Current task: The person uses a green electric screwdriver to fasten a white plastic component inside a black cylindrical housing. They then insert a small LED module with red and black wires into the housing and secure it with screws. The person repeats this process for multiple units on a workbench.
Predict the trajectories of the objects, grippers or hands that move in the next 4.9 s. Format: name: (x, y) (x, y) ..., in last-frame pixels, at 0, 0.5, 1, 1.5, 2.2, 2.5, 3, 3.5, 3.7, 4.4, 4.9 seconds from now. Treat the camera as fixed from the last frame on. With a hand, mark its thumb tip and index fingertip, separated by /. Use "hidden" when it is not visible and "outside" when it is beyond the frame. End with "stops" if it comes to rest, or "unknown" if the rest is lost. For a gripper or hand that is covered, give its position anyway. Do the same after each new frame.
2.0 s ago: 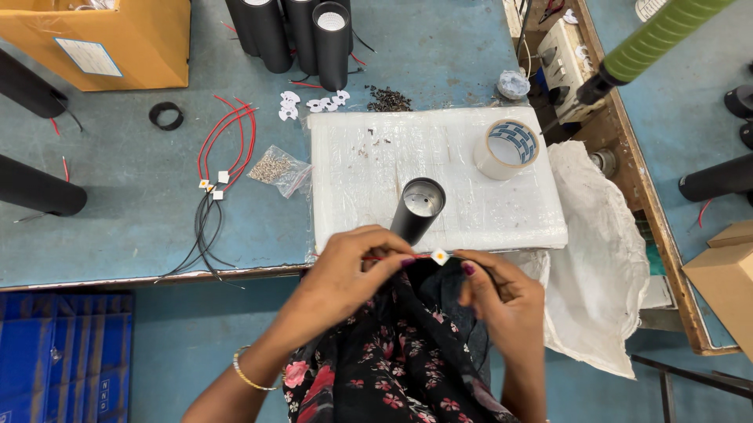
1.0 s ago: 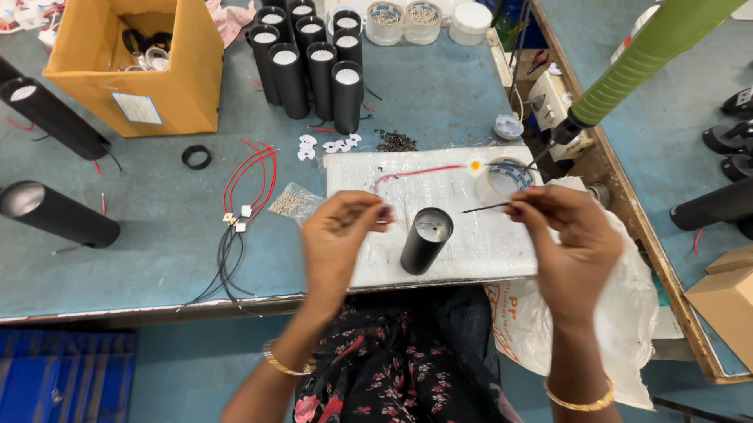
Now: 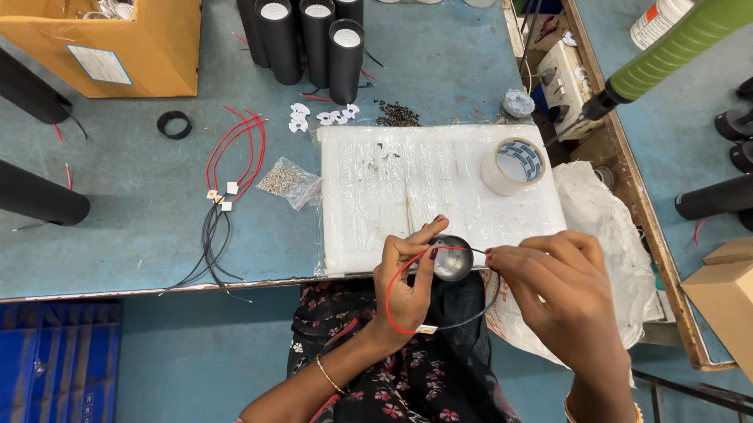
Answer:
black cylindrical housing: (448, 260) (449, 263) (449, 263) (452, 264) (448, 264) (439, 255) (433, 268) stops
LED module with red and black wires: (426, 329) (414, 336) (415, 339) (421, 345) (417, 339) (424, 330) (402, 326) (414, 342) (417, 347) (429, 358) (436, 351)
left hand: (432, 251)/(423, 253) (432, 254)/(422, 254) (433, 251)/(424, 252) (435, 252)/(426, 253) (428, 257)/(419, 255) (414, 262)/(409, 261) (415, 259)/(409, 250) (415, 266)/(412, 259) (414, 277)/(413, 269) (421, 287)/(418, 278) (421, 276)/(421, 268)
right hand: (497, 270)/(493, 259) (480, 270)/(473, 257) (480, 271)/(470, 257) (487, 278)/(477, 266) (471, 270)/(471, 257) (450, 254)/(450, 246) (438, 264)/(439, 255) (444, 267)/(444, 257) (443, 267)/(445, 259) (445, 276)/(444, 262) (444, 264)/(448, 255)

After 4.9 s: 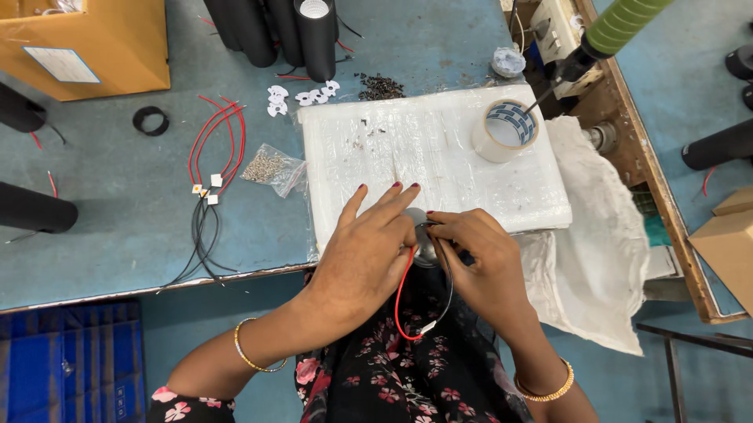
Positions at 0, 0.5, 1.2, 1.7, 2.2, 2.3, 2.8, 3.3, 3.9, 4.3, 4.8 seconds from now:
black cylindrical housing: (424, 241) (420, 237) (419, 245) (422, 238) (418, 233) (418, 231) (416, 228) (442, 237) (437, 240) (431, 242) (423, 231)
LED module with red and black wires: (427, 328) (398, 324) (415, 330) (395, 287) (383, 264) (389, 256) (394, 230) (417, 241) (426, 244) (424, 243) (425, 236)
left hand: (408, 254)/(407, 246) (405, 262)/(400, 251) (366, 310)/(389, 298) (400, 250)/(409, 229) (371, 252)/(394, 234) (381, 245)/(402, 228) (389, 222)/(403, 207) (405, 232)/(419, 215) (408, 246)/(424, 223) (404, 240)/(418, 219) (420, 237)/(429, 223)
right hand: (432, 240)/(435, 230) (429, 245)/(426, 235) (429, 241)/(429, 235) (428, 236)/(430, 225) (429, 229)/(428, 221) (427, 227)/(427, 219) (424, 219)/(427, 207) (450, 255)/(453, 236) (452, 243)/(446, 233) (447, 244)/(440, 231) (432, 229)/(432, 221)

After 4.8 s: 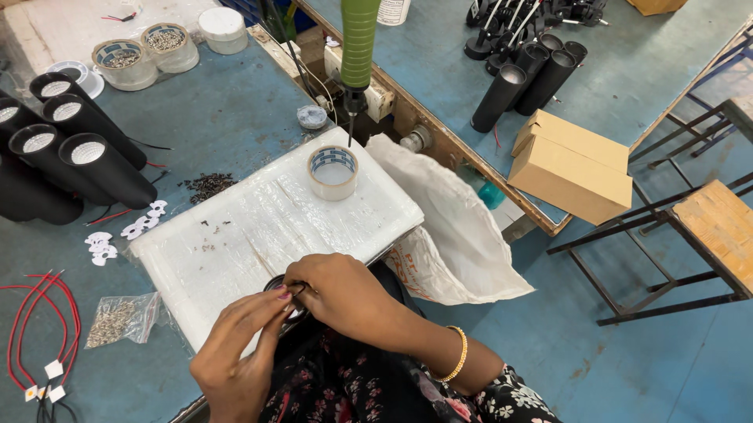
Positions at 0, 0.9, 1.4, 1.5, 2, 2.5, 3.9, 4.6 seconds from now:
black cylindrical housing: (287, 300) (283, 299) (264, 301) (261, 299) stops
LED module with red and black wires: (288, 303) (274, 287) (268, 287) (261, 288) (256, 285) (256, 285) (263, 275) (258, 277)
roll of clear tape: (333, 172) (333, 172) (333, 172) (333, 172) (333, 172) (290, 164) (198, 130) (198, 130)
left hand: (284, 307)/(281, 292) (270, 297)/(265, 281) (260, 297)/(254, 282) (253, 296)/(248, 282) (250, 292)/(250, 280) (251, 291)/(252, 280) (263, 284)/(266, 275) (256, 286)/(258, 279)
right hand: (294, 293)/(292, 285) (284, 295)/(284, 272) (266, 333)/(258, 276) (262, 334)/(254, 272) (357, 181)/(372, 158) (307, 174)/(324, 159) (322, 118)/(319, 116) (334, 114)/(332, 114)

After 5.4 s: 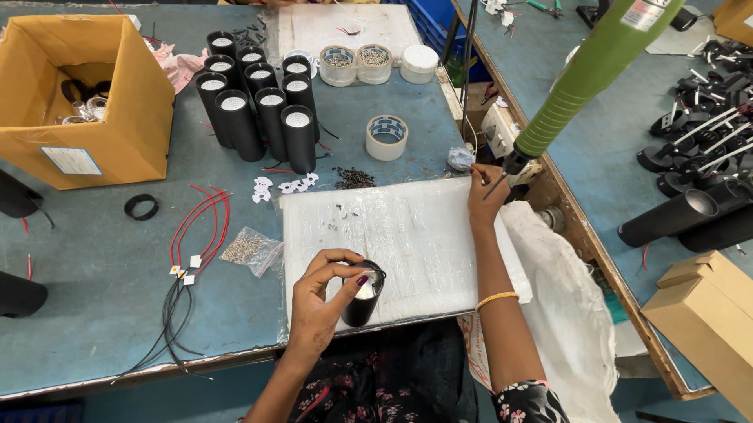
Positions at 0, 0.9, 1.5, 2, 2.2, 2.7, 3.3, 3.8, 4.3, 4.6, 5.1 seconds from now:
small flat paste applicator: (471, 168) (470, 168) (473, 168) (473, 171) (467, 172) (474, 164) (472, 167) (470, 166) (458, 166) (462, 167) (491, 249)
right hand: (475, 169)/(476, 164) (479, 174)/(476, 170) (482, 170)/(479, 166) (483, 175)/(480, 170) (480, 177)/(477, 171) (483, 164)/(480, 160) (482, 168)/(476, 166) (482, 167)/(476, 166) (468, 170)/(462, 168) (473, 172)/(466, 169) (503, 271)/(502, 264)

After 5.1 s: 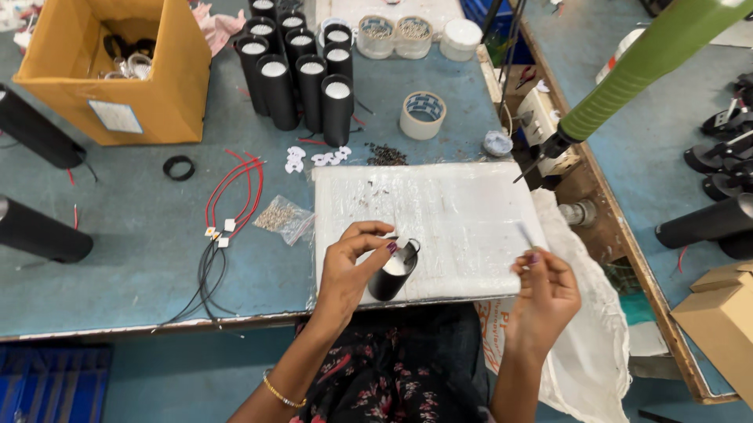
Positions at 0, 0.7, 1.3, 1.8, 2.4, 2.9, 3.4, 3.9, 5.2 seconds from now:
small flat paste applicator: (526, 237) (419, 248) (409, 247) (411, 249) (414, 244) (411, 244) (413, 245) (730, 172) hidden
left hand: (390, 251)/(396, 249) (386, 242)/(401, 251) (384, 240)/(405, 235) (385, 240)/(407, 230) (384, 238)/(406, 230) (385, 236)/(407, 231) (385, 235)/(406, 233) (379, 246)/(392, 247) (384, 263)/(391, 254)
right hand: (537, 260)/(536, 253) (433, 267)/(437, 262) (423, 272)/(422, 266) (433, 281)/(429, 270) (436, 267)/(438, 263) (432, 274)/(427, 261) (443, 274)/(435, 262) (719, 210)/(718, 207) (484, 260)/(480, 239)

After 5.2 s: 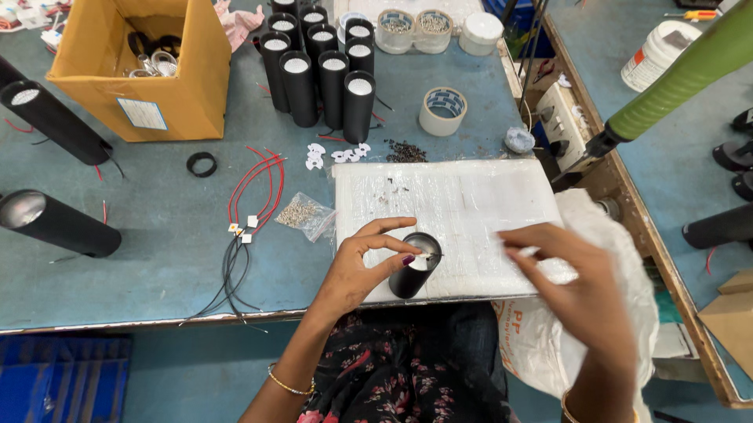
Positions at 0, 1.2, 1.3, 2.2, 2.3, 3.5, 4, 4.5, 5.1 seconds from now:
black cylindrical housing: (414, 267) (420, 287) (422, 286) (437, 328) (444, 326) (440, 338) (455, 338) (441, 329) (445, 329)
LED module with red and black wires: (421, 255) (422, 290) (425, 288) (429, 326) (435, 326) hidden hidden hidden hidden
left hand: (409, 262)/(416, 252) (425, 301)/(423, 283) (424, 299)/(422, 281) (429, 338)/(429, 317) (436, 339)/(440, 320) (400, 350)/(414, 333) (420, 339)/(429, 321) (410, 326)/(416, 298) (410, 327)/(421, 307)
right hand: (513, 260)/(509, 239) (452, 320)/(435, 258) (443, 320)/(436, 243) (416, 349)/(419, 290) (419, 348)/(422, 292) (411, 353)/(418, 301) (417, 348)/(427, 296) (408, 334)/(419, 291) (410, 337)/(425, 295)

